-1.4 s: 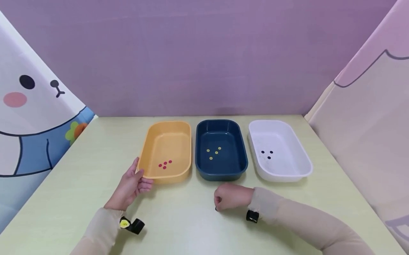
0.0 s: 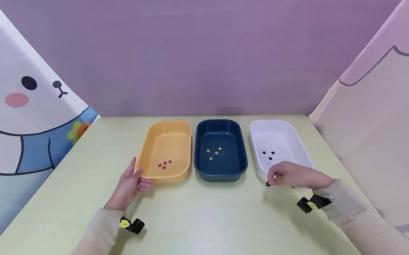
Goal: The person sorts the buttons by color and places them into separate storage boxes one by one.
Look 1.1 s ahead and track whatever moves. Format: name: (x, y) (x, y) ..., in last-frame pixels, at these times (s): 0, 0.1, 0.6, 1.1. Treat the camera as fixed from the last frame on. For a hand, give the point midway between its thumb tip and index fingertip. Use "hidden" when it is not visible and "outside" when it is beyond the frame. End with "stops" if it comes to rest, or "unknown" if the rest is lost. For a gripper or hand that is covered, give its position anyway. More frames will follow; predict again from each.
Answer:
small black button: (268, 184) (272, 177) (271, 146) hidden
right hand: (269, 184) (273, 177) (274, 149) unknown

